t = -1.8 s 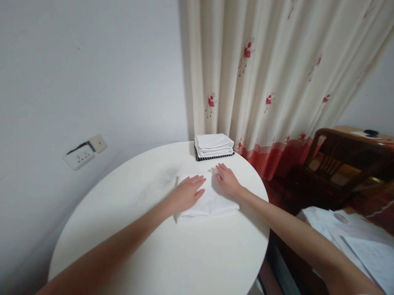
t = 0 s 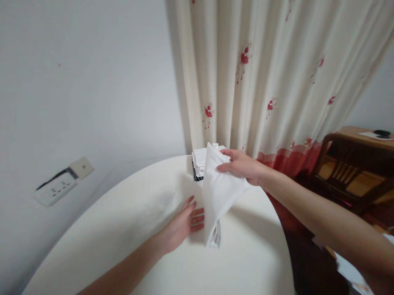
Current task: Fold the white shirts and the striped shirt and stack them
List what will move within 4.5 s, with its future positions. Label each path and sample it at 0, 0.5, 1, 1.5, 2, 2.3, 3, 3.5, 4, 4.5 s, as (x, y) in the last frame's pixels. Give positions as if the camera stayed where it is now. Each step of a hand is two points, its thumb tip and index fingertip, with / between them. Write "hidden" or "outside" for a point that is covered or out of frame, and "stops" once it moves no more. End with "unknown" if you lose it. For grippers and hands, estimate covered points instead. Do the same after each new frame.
white shirt: (220, 190) (213, 132) (212, 149) (212, 151) (214, 153) stops
left hand: (195, 199)/(196, 196) (199, 144)/(186, 134) (202, 153)/(194, 145) (201, 155)/(195, 146) (206, 151)/(204, 146) (193, 148)/(193, 145) (175, 171)/(175, 164) (181, 222)/(182, 207) (183, 226)/(185, 212) (184, 224)/(185, 211)
right hand: (214, 171)/(211, 159) (225, 127)/(224, 122) (223, 149)/(222, 148) (224, 149)/(226, 148) (212, 148)/(213, 145) (225, 144)/(227, 145) (197, 155)/(191, 145) (187, 216)/(186, 204) (187, 225)/(185, 212) (188, 224)/(185, 213)

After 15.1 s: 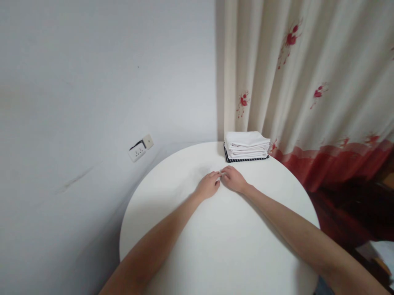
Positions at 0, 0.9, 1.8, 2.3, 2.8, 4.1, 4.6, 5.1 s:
white shirt: (247, 138) (238, 134) (181, 195) (186, 185) (185, 185) (168, 142) (166, 147) (165, 158)
left hand: (218, 181)/(222, 176) (195, 162)/(198, 156) (134, 186)/(139, 185) (201, 202)/(207, 194) (174, 158)/(173, 160) (154, 88)/(153, 90) (135, 150)/(141, 150) (157, 163)/(156, 160)
right hand: (225, 176)/(221, 174) (227, 141)/(220, 139) (220, 186)/(214, 180) (221, 185)/(217, 183) (234, 166)/(229, 160) (234, 165)/(231, 163) (233, 166)/(230, 164) (228, 171)/(224, 170)

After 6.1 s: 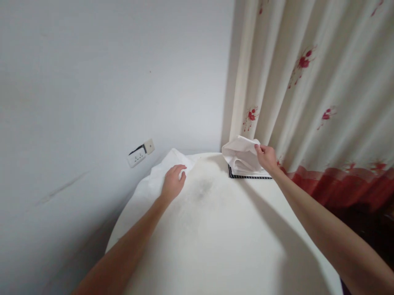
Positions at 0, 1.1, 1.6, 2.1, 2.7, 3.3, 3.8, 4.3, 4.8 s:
white shirt: (242, 152) (203, 191) (199, 191) (185, 185) (191, 217) (163, 146) (170, 172) stops
white shirt: hidden (250, 165) (250, 165) (250, 165) (250, 165) (250, 165) (250, 165) (250, 161) (244, 191)
left hand: (184, 172)/(188, 169) (190, 164)/(191, 170) unknown
right hand: (256, 145)/(257, 155) (223, 156)/(220, 154) (210, 176)/(212, 174) unknown

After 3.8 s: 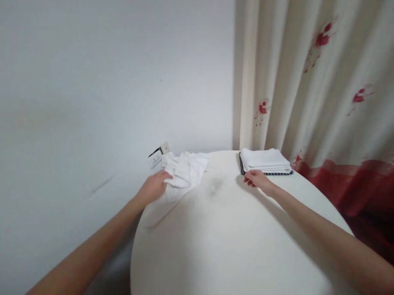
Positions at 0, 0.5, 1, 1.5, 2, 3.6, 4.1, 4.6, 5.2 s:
white shirt: (265, 158) (260, 157) (248, 188) (230, 202) (226, 200) (226, 235) (175, 128) (179, 172) (179, 172)
left hand: (164, 184)/(171, 178) (186, 181)/(188, 182) (235, 194)/(224, 168) (211, 189)/(214, 177) (221, 217)/(224, 214) (199, 149)/(204, 147) (177, 148)/(180, 149) (175, 191)/(175, 186) (191, 189)/(195, 181)
right hand: (246, 176)/(245, 178) (265, 157)/(265, 161) (230, 152)/(234, 156) (243, 170)/(245, 168) (253, 213)/(243, 204) (252, 173)/(250, 179) (265, 173)/(264, 174) (269, 171)/(267, 170) (270, 167)/(269, 167)

